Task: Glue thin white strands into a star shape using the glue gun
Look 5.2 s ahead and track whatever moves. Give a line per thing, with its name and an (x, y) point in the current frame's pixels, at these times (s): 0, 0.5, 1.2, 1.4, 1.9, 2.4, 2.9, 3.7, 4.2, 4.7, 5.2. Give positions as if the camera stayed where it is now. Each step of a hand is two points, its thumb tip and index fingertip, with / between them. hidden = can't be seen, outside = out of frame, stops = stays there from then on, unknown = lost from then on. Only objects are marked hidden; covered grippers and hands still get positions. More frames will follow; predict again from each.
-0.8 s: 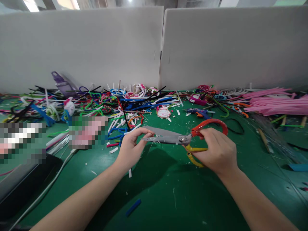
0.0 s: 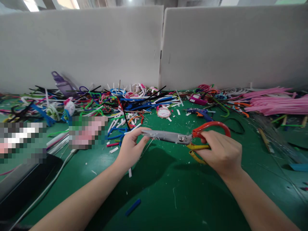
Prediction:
scissors with red and yellow handles: (185, 139) (191, 130) (185, 146) (185, 147) (186, 148) (192, 138) (194, 133) (190, 142) (185, 150) (186, 150) (192, 140)
bunch of thin white strands: (153, 137) (155, 136) (154, 146) (154, 148) (155, 150) (155, 146) (153, 147) (154, 147) (156, 154) (156, 156) (157, 152)
left hand: (149, 134)/(153, 134) (150, 132)/(153, 134) (154, 143)/(155, 144) (153, 146)/(157, 146) (155, 147)/(158, 148) (155, 141)/(158, 144) (154, 142)/(158, 144) (152, 143)/(154, 144) (155, 152)/(157, 153) (158, 155)/(157, 158) (157, 149)/(160, 154)
right hand: (198, 139)/(198, 135) (191, 136)/(200, 132) (190, 144)/(197, 139) (192, 144)/(197, 137) (198, 143)/(198, 140) (201, 137)/(204, 139) (185, 143)/(197, 133) (185, 146)/(197, 138) (185, 149)/(194, 141) (194, 145)/(196, 142) (196, 139)/(205, 144)

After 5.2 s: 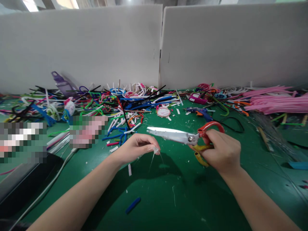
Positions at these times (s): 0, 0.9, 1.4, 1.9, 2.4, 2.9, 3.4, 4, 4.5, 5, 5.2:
scissors with red and yellow handles: (192, 139) (192, 132) (195, 132) (185, 148) (184, 148) (184, 147) (195, 128) (186, 141) (184, 141) (186, 139) (194, 133)
bunch of thin white strands: (156, 151) (162, 141) (155, 141) (154, 150) (154, 151) (154, 149) (154, 140) (155, 140) (154, 138) stops
left hand: (157, 147)/(159, 152) (155, 144)/(158, 138) (153, 138)/(154, 139) (155, 149)/(155, 147) (155, 151)/(155, 150) (155, 148)/(155, 146) (153, 140)/(153, 140) (152, 139)/(152, 137) stops
right hand: (195, 138)/(204, 143) (192, 136)/(204, 137) (190, 137)/(201, 135) (184, 147)/(196, 141) (187, 144)/(196, 142) (193, 142)/(197, 142) (186, 137)/(199, 134) (188, 141)/(197, 137) (189, 141)/(197, 139) (193, 139)/(203, 145) (189, 138)/(203, 139)

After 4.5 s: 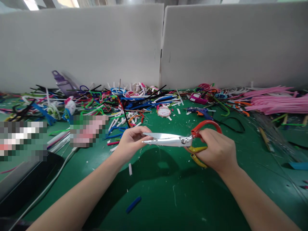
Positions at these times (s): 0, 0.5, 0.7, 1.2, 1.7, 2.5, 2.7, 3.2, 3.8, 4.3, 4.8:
scissors with red and yellow handles: (185, 141) (187, 139) (194, 133) (189, 139) (187, 140) (186, 139) (186, 139) (186, 139) (189, 137) (192, 126) (183, 145)
right hand: (189, 141)/(198, 139) (194, 139)/(204, 145) (190, 138)/(203, 139) (186, 141)/(200, 135) (191, 139)/(200, 135) (196, 138)/(199, 136) (196, 137)/(200, 136) (199, 137)/(200, 134) (207, 137)/(203, 138) (191, 134)/(202, 134) (185, 142)/(198, 142)

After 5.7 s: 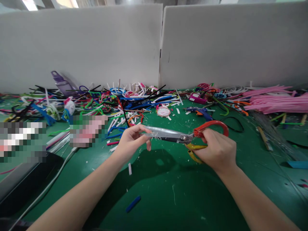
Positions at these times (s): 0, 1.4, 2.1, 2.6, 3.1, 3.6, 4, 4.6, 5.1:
scissors with red and yellow handles: (185, 138) (185, 138) (185, 138) (190, 129) (190, 130) (192, 129) stops
bunch of thin white strands: (154, 134) (154, 134) (153, 134) (153, 132) (147, 126) (147, 125) (148, 125) (154, 126) (153, 127)
left hand: (151, 135)/(150, 134) (152, 134)/(150, 134) (150, 134)/(150, 134) (151, 132)/(149, 133) (145, 127)/(144, 128) (146, 127)/(145, 127) (146, 128)/(145, 128) (149, 131)/(150, 130) (147, 131)/(149, 131)
right hand: (192, 137)/(200, 139) (193, 138)/(200, 135) (194, 137)/(200, 138) (195, 134)/(201, 133) (193, 139)/(198, 134) (198, 129)/(198, 121) (160, 139)/(160, 129) (163, 132)/(159, 130) (163, 134)/(159, 131)

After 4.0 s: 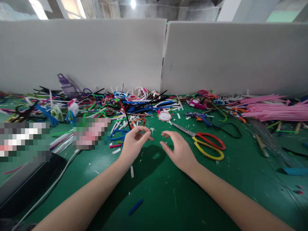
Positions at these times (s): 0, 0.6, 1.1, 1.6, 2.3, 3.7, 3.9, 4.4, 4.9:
bunch of thin white strands: (152, 130) (157, 130) (156, 132) (152, 137) (147, 131) (159, 140) (160, 139) (158, 139) (158, 140)
left hand: (150, 132)/(149, 132) (152, 135)/(153, 135) (151, 135)/(152, 135) (152, 135)/(151, 133) (148, 132)/(147, 131) (160, 139)/(160, 144) (159, 139)/(161, 142) (158, 140)/(158, 141) (157, 138)/(158, 143)
right hand: (163, 143)/(162, 133) (165, 137)/(162, 135) (166, 138)/(162, 136) (162, 145)/(157, 143) (177, 133)/(170, 132) (160, 141)/(162, 146) (162, 139)/(163, 145) (159, 140)/(157, 143) (159, 139)/(158, 142)

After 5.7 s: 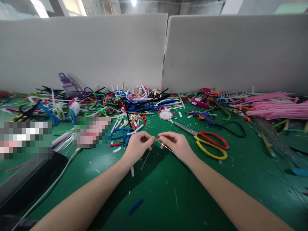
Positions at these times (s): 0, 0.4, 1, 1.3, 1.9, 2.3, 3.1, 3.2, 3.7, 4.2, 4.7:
bunch of thin white strands: (156, 140) (159, 140) (159, 137) (158, 140) (159, 139) (160, 138) (159, 139) (160, 139) (160, 139) (160, 137) (186, 120)
left hand: (155, 138)/(153, 142) (158, 138)/(158, 142) (159, 138)/(159, 138) (159, 140)/(158, 142) (160, 139)/(159, 143) (160, 138)/(161, 140) (159, 139)/(157, 140) (159, 138)/(157, 140) (159, 139)/(157, 141) (159, 140)/(158, 137) (137, 128)/(145, 126)
right hand: (161, 138)/(158, 136) (161, 139)/(160, 140) (162, 138)/(160, 139) (161, 140)/(159, 140) (161, 138)/(160, 142) (162, 137)/(161, 141) (160, 138)/(159, 142) (160, 138)/(160, 142) (161, 137)/(160, 142) (162, 136)/(160, 138) (188, 120)/(186, 118)

